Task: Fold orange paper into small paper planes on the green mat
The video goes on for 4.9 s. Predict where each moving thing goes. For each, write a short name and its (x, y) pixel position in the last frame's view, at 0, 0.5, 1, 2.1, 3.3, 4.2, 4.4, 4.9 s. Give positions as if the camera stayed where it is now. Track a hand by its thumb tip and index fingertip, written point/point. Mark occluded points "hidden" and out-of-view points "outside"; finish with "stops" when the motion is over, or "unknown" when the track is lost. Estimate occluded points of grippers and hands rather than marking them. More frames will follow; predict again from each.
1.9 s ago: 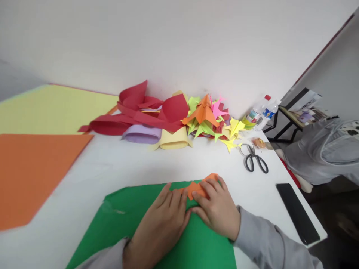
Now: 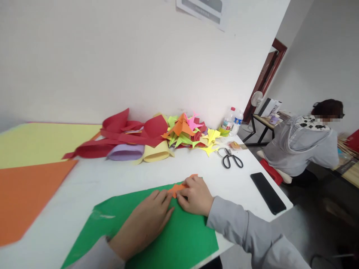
partly folded orange paper plane: (177, 191) (177, 191) (177, 191) (178, 189) (183, 180) (182, 183) (182, 179) (188, 182)
left hand: (169, 206)/(171, 207) (168, 209)/(167, 201) (155, 212)/(162, 202) (150, 197)/(150, 201) (178, 189)/(175, 187) (180, 191)/(178, 203) (182, 188)/(180, 200) (185, 196)/(179, 208)
right hand: (176, 197)/(178, 197) (177, 196)/(178, 198) (176, 196)/(180, 200) (177, 200)/(175, 196) (187, 181)/(189, 177) (188, 180)/(188, 180) (181, 187)/(182, 185) (181, 187)/(183, 188)

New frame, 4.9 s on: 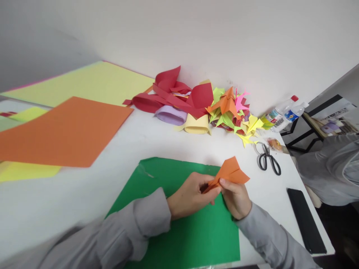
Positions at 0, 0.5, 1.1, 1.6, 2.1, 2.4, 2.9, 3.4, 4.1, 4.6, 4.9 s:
partly folded orange paper plane: (227, 175) (229, 175) (231, 175) (217, 165) (222, 168) (222, 176) (222, 169) (220, 157) (220, 149) stops
left hand: (222, 190)/(213, 199) (220, 189)/(212, 201) (222, 190)/(214, 199) (206, 167)/(209, 169) (213, 170)/(214, 161) (220, 178)/(222, 173) (218, 166)/(214, 172) (216, 155)/(214, 156) (215, 140)/(213, 149) (210, 138)/(207, 146) (208, 137)/(206, 143)
right hand: (221, 179)/(220, 179) (219, 180)/(220, 185) (224, 177)/(224, 176) (232, 170)/(239, 154) (228, 173)/(227, 167) (220, 180)/(224, 175) (219, 171)/(223, 164) (215, 156)/(219, 151) (219, 148)/(223, 143) stops

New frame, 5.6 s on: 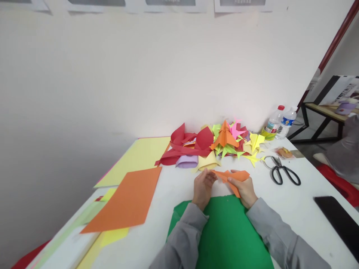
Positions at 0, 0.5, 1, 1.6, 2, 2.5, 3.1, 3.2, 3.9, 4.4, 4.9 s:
partly folded orange paper plane: (230, 177) (231, 178) (229, 177) (228, 178) (228, 178) (229, 177) (227, 172) (225, 170) (226, 152) (222, 164) (223, 166)
left hand: (207, 168)/(213, 173) (226, 179)/(225, 184) (223, 176)/(222, 182) (226, 179)/(224, 186) (227, 179)/(223, 186) (227, 178)/(224, 183) (222, 174)/(222, 176) (221, 172)/(221, 173) (220, 155)/(220, 155) (218, 170)/(216, 169) (219, 168)/(219, 169)
right hand: (229, 178)/(232, 171) (228, 179)/(231, 173) (228, 178)/(230, 173) (226, 180)/(229, 173) (226, 180)/(229, 173) (227, 179)/(229, 173) (227, 176)/(230, 169) (227, 173)/(229, 167) (224, 155)/(229, 143) (220, 168)/(223, 165) (222, 167)/(225, 163)

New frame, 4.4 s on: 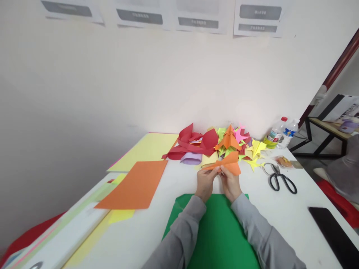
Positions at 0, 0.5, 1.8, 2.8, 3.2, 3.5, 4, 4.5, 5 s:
left hand: (220, 169)/(218, 168) (220, 168)/(220, 169) (218, 168)/(215, 167) (206, 161)/(210, 164) (209, 163)/(209, 165) (206, 162)/(206, 164) (213, 164)/(213, 166) (214, 165)/(216, 166) (211, 162)/(216, 166)
right hand: (222, 167)/(225, 165) (223, 168)/(226, 165) (224, 167)/(227, 164) (228, 165)/(231, 163) (229, 165)/(231, 163) (243, 162)/(231, 162) (222, 168)/(224, 167) (224, 166)/(227, 167) (225, 166)/(227, 167)

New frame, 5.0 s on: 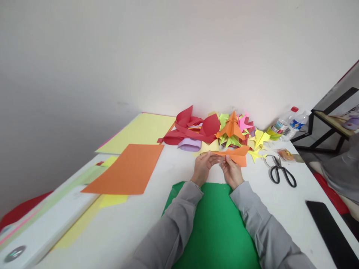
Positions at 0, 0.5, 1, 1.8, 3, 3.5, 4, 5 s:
left hand: (212, 151)/(216, 155) (215, 154)/(216, 155) (214, 153)/(215, 156) (215, 154)/(214, 155) (219, 157)/(218, 157) (220, 159)/(218, 158) stops

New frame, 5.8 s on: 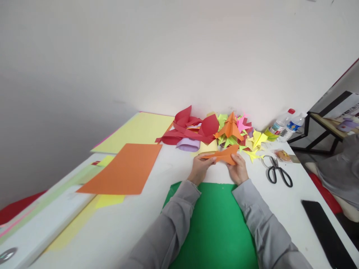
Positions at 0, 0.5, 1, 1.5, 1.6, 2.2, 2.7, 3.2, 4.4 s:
partly folded orange paper plane: (224, 155) (228, 163) (224, 169) (221, 170) stops
left hand: (218, 157)/(216, 156) (219, 165)/(220, 166) (218, 173)/(219, 176) (217, 172)/(217, 173) (217, 171)/(217, 172) (216, 170)/(215, 173) (213, 171)/(215, 174) (212, 170)/(214, 173) (213, 168)/(210, 169)
right hand: (231, 155)/(231, 154) (228, 171)/(231, 163) (224, 174)/(221, 173) (223, 170)/(222, 172) (223, 169)/(223, 171) (221, 168)/(225, 171) (219, 168)/(225, 168) stops

